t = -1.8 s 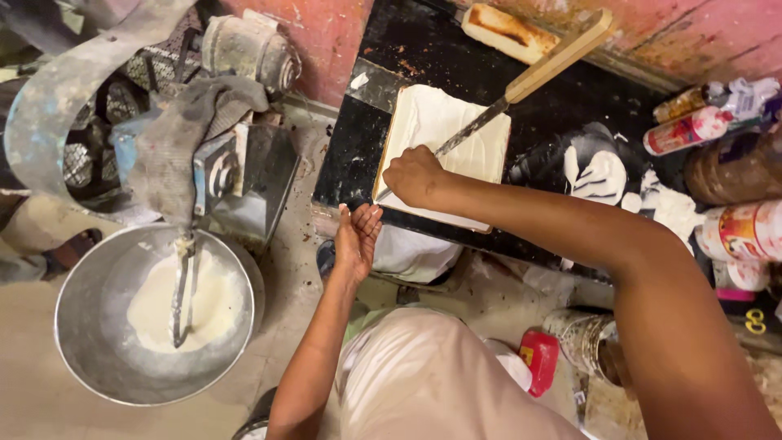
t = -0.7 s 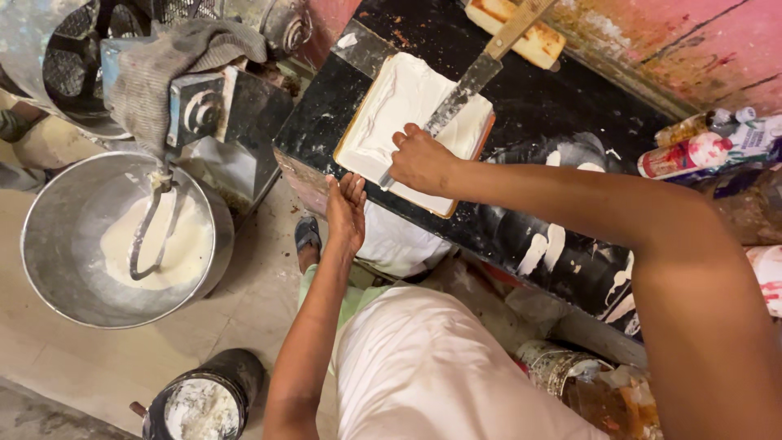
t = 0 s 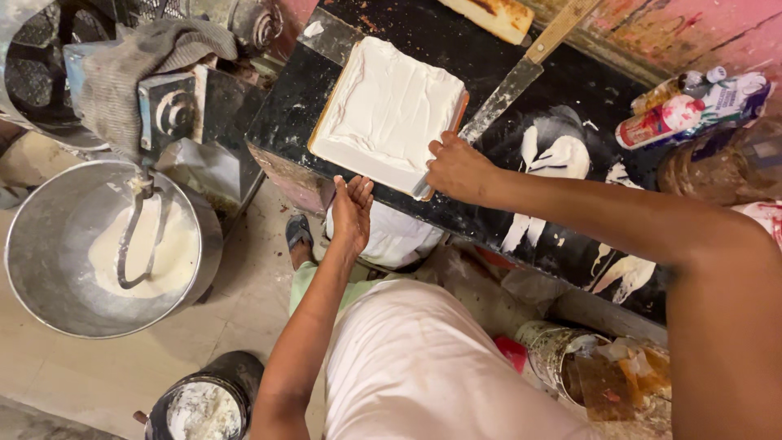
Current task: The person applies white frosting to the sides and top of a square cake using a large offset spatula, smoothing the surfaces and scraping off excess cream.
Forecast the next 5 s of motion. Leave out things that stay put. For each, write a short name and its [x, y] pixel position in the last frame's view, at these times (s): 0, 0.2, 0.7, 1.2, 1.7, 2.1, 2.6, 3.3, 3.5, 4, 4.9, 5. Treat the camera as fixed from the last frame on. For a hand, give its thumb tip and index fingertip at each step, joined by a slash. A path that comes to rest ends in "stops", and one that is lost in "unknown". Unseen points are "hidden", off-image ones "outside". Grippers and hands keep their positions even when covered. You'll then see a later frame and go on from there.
long metal spatula with wooden handle: [507, 92] [523, 95] [574, 227] [477, 308] [431, 251] [432, 257] [486, 145] [475, 209] [455, 243] [497, 198] [326, 24] [326, 24]
left hand: [335, 178]/[360, 177] [340, 178]/[366, 178] [314, 170]/[339, 172] [279, 123]/[296, 128] [305, 105]/[308, 125] [306, 98]/[327, 123] [285, 108]/[318, 129] [305, 34]/[324, 59] [349, 12]/[355, 34] [273, 102]/[301, 127] [262, 181]/[294, 161] [262, 181]/[294, 162]
right hand: [444, 180]/[452, 179] [459, 182]/[466, 181] [534, 218]/[528, 200] [471, 306]/[489, 283] [460, 191]/[453, 191] [458, 196]/[451, 196] [493, 83]/[489, 83] [487, 153]/[479, 155] [476, 185]/[466, 187] [486, 160]/[479, 158] [296, 118]/[303, 118] [298, 117]/[304, 117]

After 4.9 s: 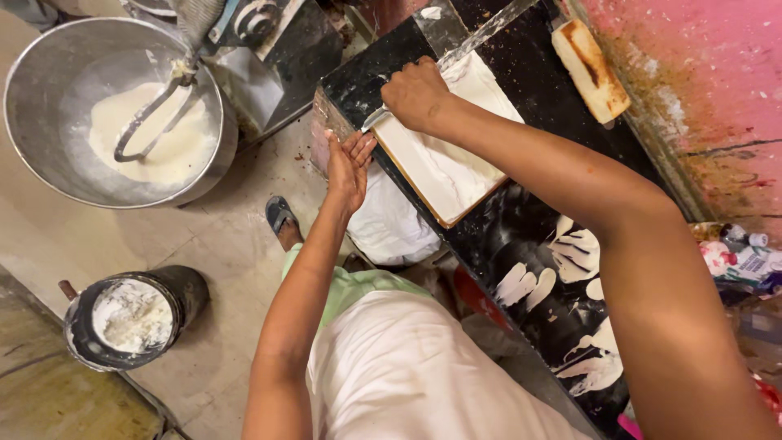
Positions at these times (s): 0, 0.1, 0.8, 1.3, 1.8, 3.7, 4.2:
long metal spatula with wooden handle: [483, 34] [482, 34] [495, 39] [535, 83] [573, 124] [488, 259] [566, 256]
left hand: [327, 135]/[362, 132] [327, 135]/[362, 132] [330, 132]/[364, 131] [334, 127]/[366, 129] [334, 123]/[365, 127] [437, 245]/[431, 245] [505, 265]/[503, 262]
right hand: [400, 100]/[405, 103] [403, 99]/[407, 102] [411, 115]/[420, 117] [445, 148]/[451, 151] [475, 191]/[478, 194] [691, 354]/[695, 355] [547, 264]/[542, 255]

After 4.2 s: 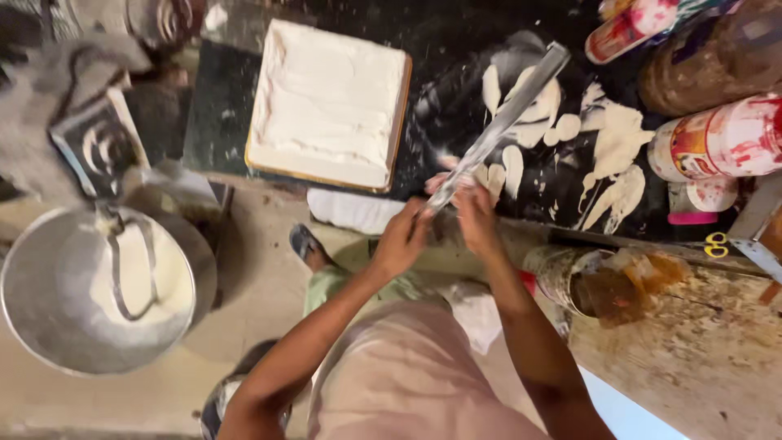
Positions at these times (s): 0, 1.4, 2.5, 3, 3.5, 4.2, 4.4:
square white-frosted cake on gold board: [329, 105] [353, 122] [348, 111] stops
long metal spatula with wooden handle: [470, 159] [459, 180] [336, 61] [251, 53] [260, 47] [312, 52] [334, 50]
left hand: [427, 215]/[426, 211] [230, 93]/[260, 104] [240, 201]/[275, 173] [235, 207]/[269, 173] [232, 208]/[269, 175] [233, 203]/[268, 171] [233, 200]/[268, 170]
right hand: [461, 180]/[453, 175] [450, 163]/[444, 167] [265, 135]/[243, 135] [255, 131]/[263, 125] [262, 131]/[269, 126] [302, 148]/[307, 139] [321, 155]/[324, 146]

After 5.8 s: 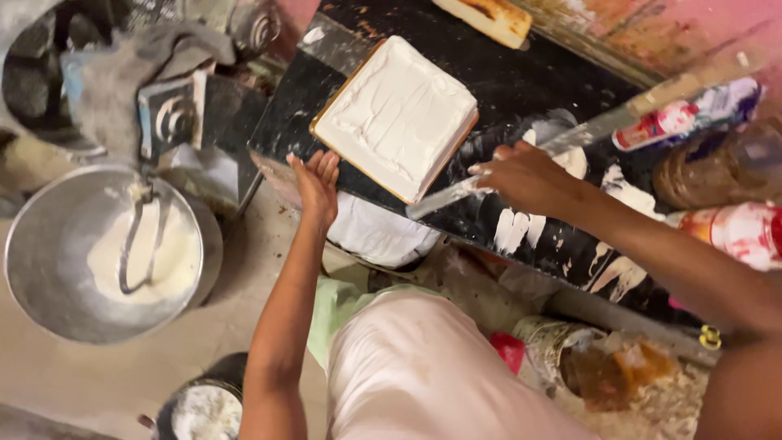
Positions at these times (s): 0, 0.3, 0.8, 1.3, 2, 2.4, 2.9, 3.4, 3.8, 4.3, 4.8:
square white-frosted cake on gold board: [395, 119] [395, 119] [395, 119] [395, 119] [422, 126] [422, 129] [434, 96] stops
long metal spatula with wooden handle: [574, 138] [544, 159] [511, 204] [506, 213] [537, 143] [518, 128] [519, 178] [485, 163] [473, 167] [432, 148] [488, 145]
left hand: [291, 159]/[322, 153] [437, 212]/[443, 205] [439, 220]/[436, 224] [457, 227]/[454, 231] [329, 153]/[344, 159] [315, 136]/[333, 141] [328, 75]/[338, 77] [331, 80]/[328, 68] [331, 81]/[328, 67] [328, 79]/[327, 67] [427, 191]/[437, 186]
right hand: [497, 187]/[474, 182] [536, 171]/[528, 157] [596, 190]/[598, 193] [657, 244]/[654, 236] [534, 138]/[532, 131] [510, 130]/[506, 130] [510, 175]/[515, 168] [472, 181]/[483, 163] [459, 186]/[472, 170] [417, 169]/[427, 157] [500, 132]/[499, 132]

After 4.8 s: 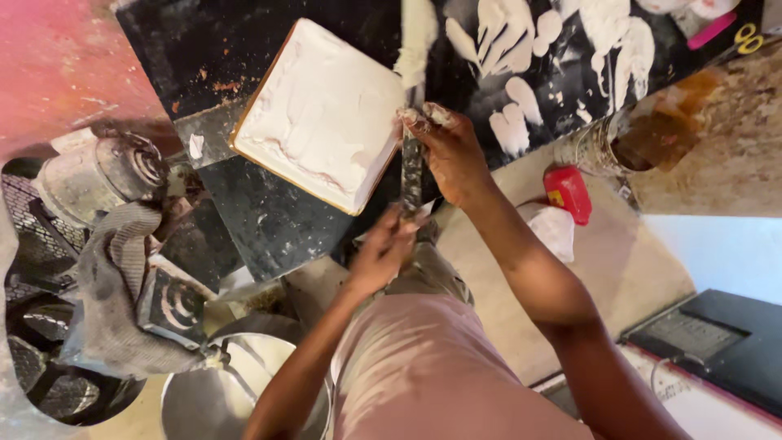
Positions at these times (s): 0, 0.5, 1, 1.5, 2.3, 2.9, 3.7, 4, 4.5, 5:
long metal spatula with wooden handle: [413, 141] [460, 137] [412, 168] [472, 75] [467, 128] [440, 104] [403, 147] [395, 194] [464, 108] [457, 145]
left hand: [400, 224]/[403, 209] [424, 220]/[417, 232] [411, 237]/[409, 239] [354, 200]/[339, 187] [214, 169]/[233, 157] [254, 199]/[228, 183] [255, 201]/[224, 185] [252, 213]/[227, 193] [421, 188]/[422, 195] [400, 213]/[402, 218]
right hand: [412, 125]/[411, 124] [533, 47]/[539, 34] [548, 97]/[550, 80] [465, 85]/[458, 80] [477, 163]/[470, 131] [454, 140]/[446, 112] [426, 188]/[409, 156] [408, 206]/[389, 186] [473, 111]/[475, 104] outside

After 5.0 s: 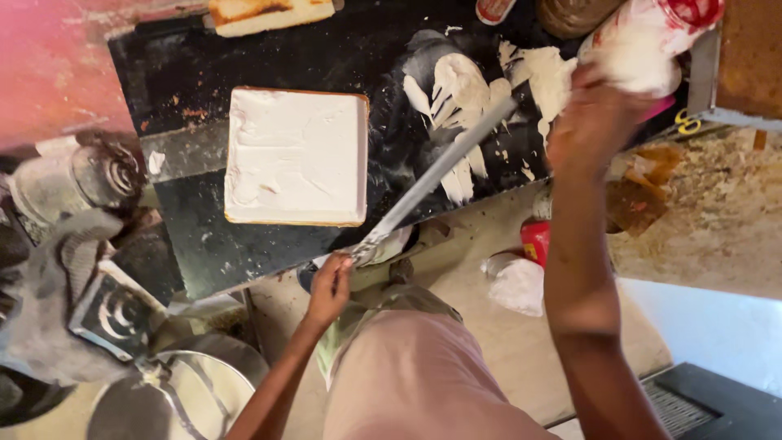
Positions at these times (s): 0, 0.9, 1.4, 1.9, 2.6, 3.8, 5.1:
square white-frosted cake on gold board: [297, 156] [297, 156] [300, 137] stops
long metal spatula with wooden handle: [409, 202] [409, 67] [414, 100] [410, 139] [389, 123] [341, 188] [403, 161]
left hand: [348, 262]/[351, 266] [258, 232]/[267, 222] [209, 192]/[234, 182] [197, 197]/[197, 182] [214, 212]/[203, 196] [220, 224]/[214, 206] [380, 234]/[386, 242]
right hand: [579, 89]/[604, 73] [399, 76]/[396, 75] [413, 123]/[401, 115] [414, 172]/[410, 145] [403, 158]/[395, 130] [355, 212]/[343, 197] [454, 157]/[453, 137]

